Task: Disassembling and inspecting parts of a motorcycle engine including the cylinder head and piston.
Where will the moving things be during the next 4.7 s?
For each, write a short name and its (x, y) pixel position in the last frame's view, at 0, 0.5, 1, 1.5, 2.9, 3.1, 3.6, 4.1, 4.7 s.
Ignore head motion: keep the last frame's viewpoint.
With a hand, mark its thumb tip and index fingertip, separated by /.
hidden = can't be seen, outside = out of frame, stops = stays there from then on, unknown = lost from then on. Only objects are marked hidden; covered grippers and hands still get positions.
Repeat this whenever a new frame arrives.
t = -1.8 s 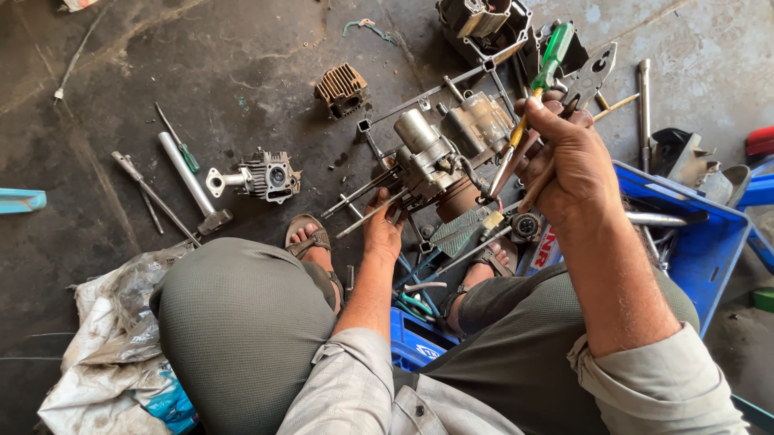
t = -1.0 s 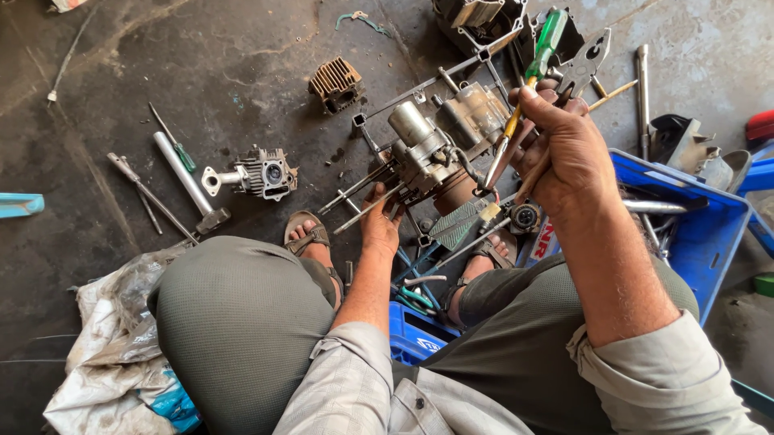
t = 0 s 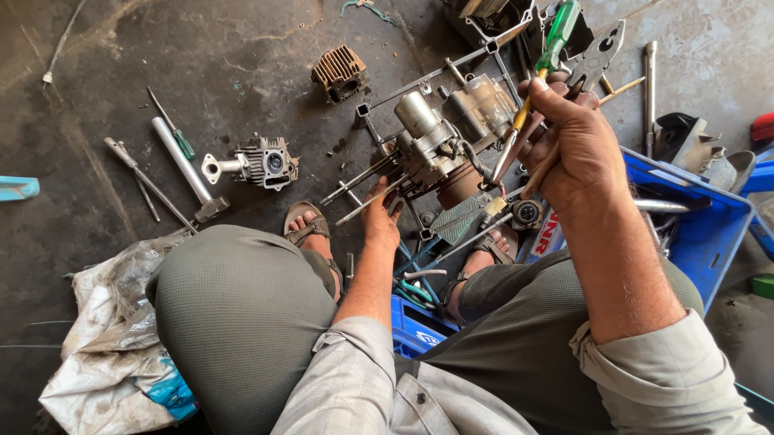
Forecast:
bunch of pliers and green and yellow screwdrivers: (548, 92) (547, 91) (557, 89) (573, 88) (402, 272) (408, 275) (405, 275) (404, 269) (417, 269)
small metal nut: hidden hidden hidden hidden (267, 61) (251, 51) (240, 47) hidden hidden
left hand: (384, 180)/(384, 181) (384, 180)/(384, 182) (383, 185)/(383, 182) (402, 175)/(402, 183) (270, 70)/(282, 73) (251, 60)/(264, 62) (243, 56)/(257, 58) (235, 54)/(246, 59) (288, 68)/(283, 65)
right hand: (540, 84)/(552, 82) (541, 81)/(550, 79) (558, 77)/(569, 72) (578, 67)/(584, 53) (409, 279)/(409, 272) (417, 278)/(411, 267) (417, 292)/(404, 260) (404, 284)/(391, 263) (458, 138)/(456, 108)

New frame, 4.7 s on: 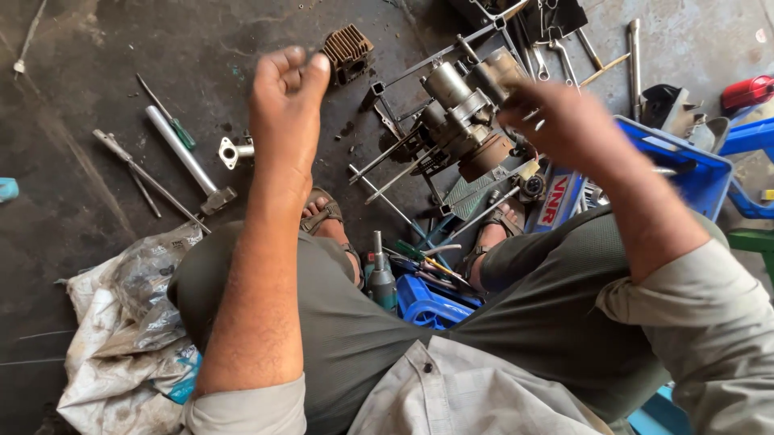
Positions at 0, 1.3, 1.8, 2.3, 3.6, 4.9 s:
engine crankcase with starter motor and long studs: (467, 114) (489, 91) (489, 93) (485, 100) (506, 103) (451, 130)
left hand: (317, 60)/(305, 55) (430, 176)/(396, 126) (436, 172)/(400, 143) (450, 172)/(411, 157) (499, 186)/(473, 193) (526, 237)/(514, 244)
right hand: (497, 132)/(492, 98) (455, 115)/(499, 60) (459, 119)/(498, 77) (471, 119)/(510, 84) (533, 110)/(546, 70) (492, 160)/(458, 123)

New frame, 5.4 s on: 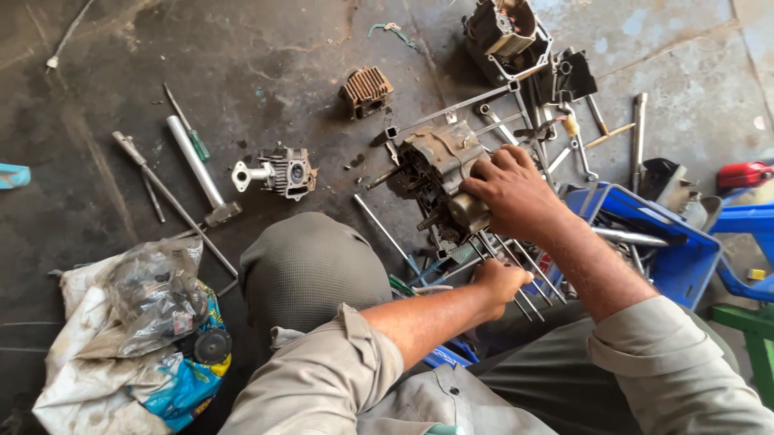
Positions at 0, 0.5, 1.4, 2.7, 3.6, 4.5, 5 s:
engine crankcase with starter motor and long studs: (450, 179) (460, 173) (478, 168) (479, 154) (491, 153) (496, 143) (501, 142)
left hand: (527, 277)/(520, 276) (540, 262)/(525, 255) (412, 178)/(401, 150) (416, 173)/(401, 171) (438, 161)/(427, 162) (444, 144)/(444, 148) (451, 139)/(451, 140)
right hand: (489, 216)/(466, 189) (509, 217)/(474, 188) (500, 256)/(523, 221) (530, 215)/(544, 198) (548, 207)/(551, 202) (551, 182)/(551, 178) (551, 181)/(550, 179)

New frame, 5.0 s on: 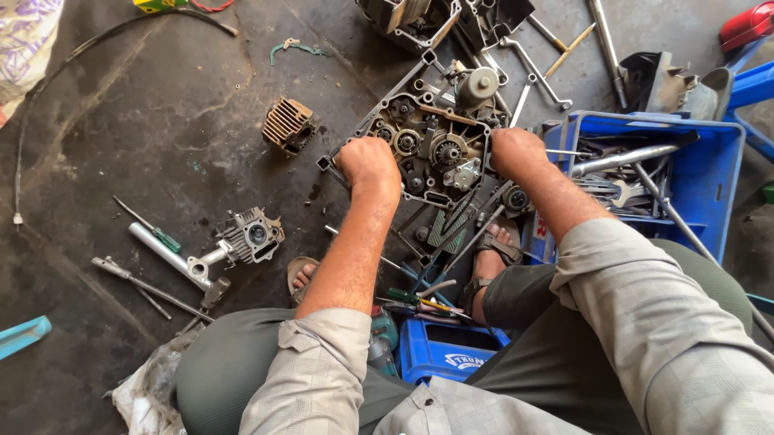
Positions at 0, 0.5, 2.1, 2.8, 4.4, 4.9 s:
engine crankcase with starter motor and long studs: (429, 141) (428, 135) (406, 191) stops
left hand: (376, 165)/(377, 165) (376, 144)/(366, 147) (345, 277)/(325, 247) (366, 258)/(349, 234) unknown
right hand: (499, 154)/(499, 151) (483, 154)/(482, 122) outside (499, 227)/(493, 194) (470, 201)/(473, 187) (443, 247)/(425, 187)

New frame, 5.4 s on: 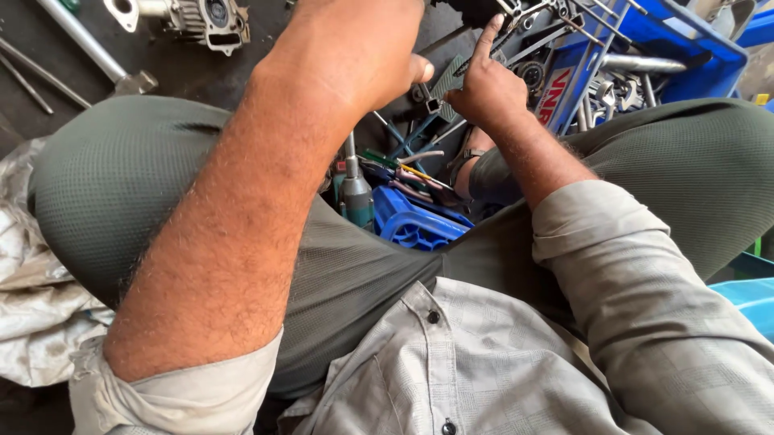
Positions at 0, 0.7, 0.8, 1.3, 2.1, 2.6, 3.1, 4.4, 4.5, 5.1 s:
left hand: (431, 71)/(408, 9) (427, 75)/(401, 17) (427, 77)/(399, 20) (428, 75)/(397, 25) (432, 76)/(405, 39) (441, 75)/(415, 29) (460, 80)/(438, 38) (465, 83)/(456, 29) (465, 83)/(451, 38) (457, 109)/(451, 51)
right hand: (448, 97)/(505, 16) (446, 104)/(501, 26) (447, 103)/(502, 26) (450, 107)/(500, 25) (434, 126)/(434, 99) (442, 74)/(449, 70) (442, 66)/(457, 58) (405, 140)/(411, 128) (409, 158)/(418, 145) (605, 85)/(604, 73)

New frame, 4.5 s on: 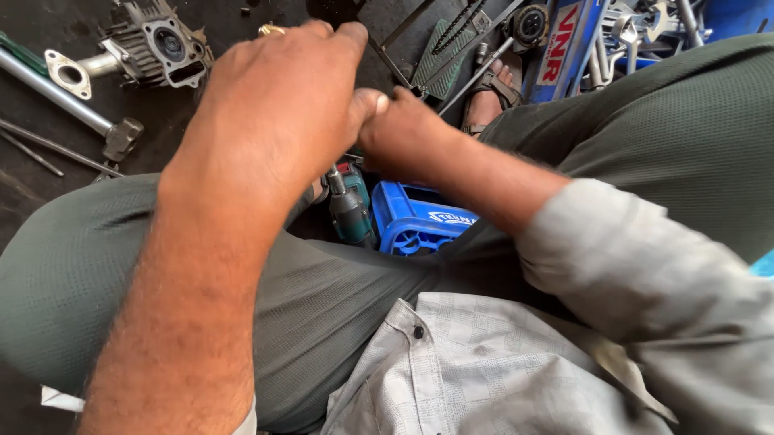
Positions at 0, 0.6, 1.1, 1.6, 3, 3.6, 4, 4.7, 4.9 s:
left hand: (374, 98)/(343, 47) (374, 132)/(352, 60) (379, 121)/(358, 48) (381, 146)/(360, 80) (395, 157)/(375, 105) (400, 155)/(377, 105) (399, 155)/(375, 109) (404, 145)/(379, 111) (410, 91)/(384, 42)
right hand: (372, 163)/(378, 144) (565, 28)/(561, 10) outside outside outside outside outside outside outside

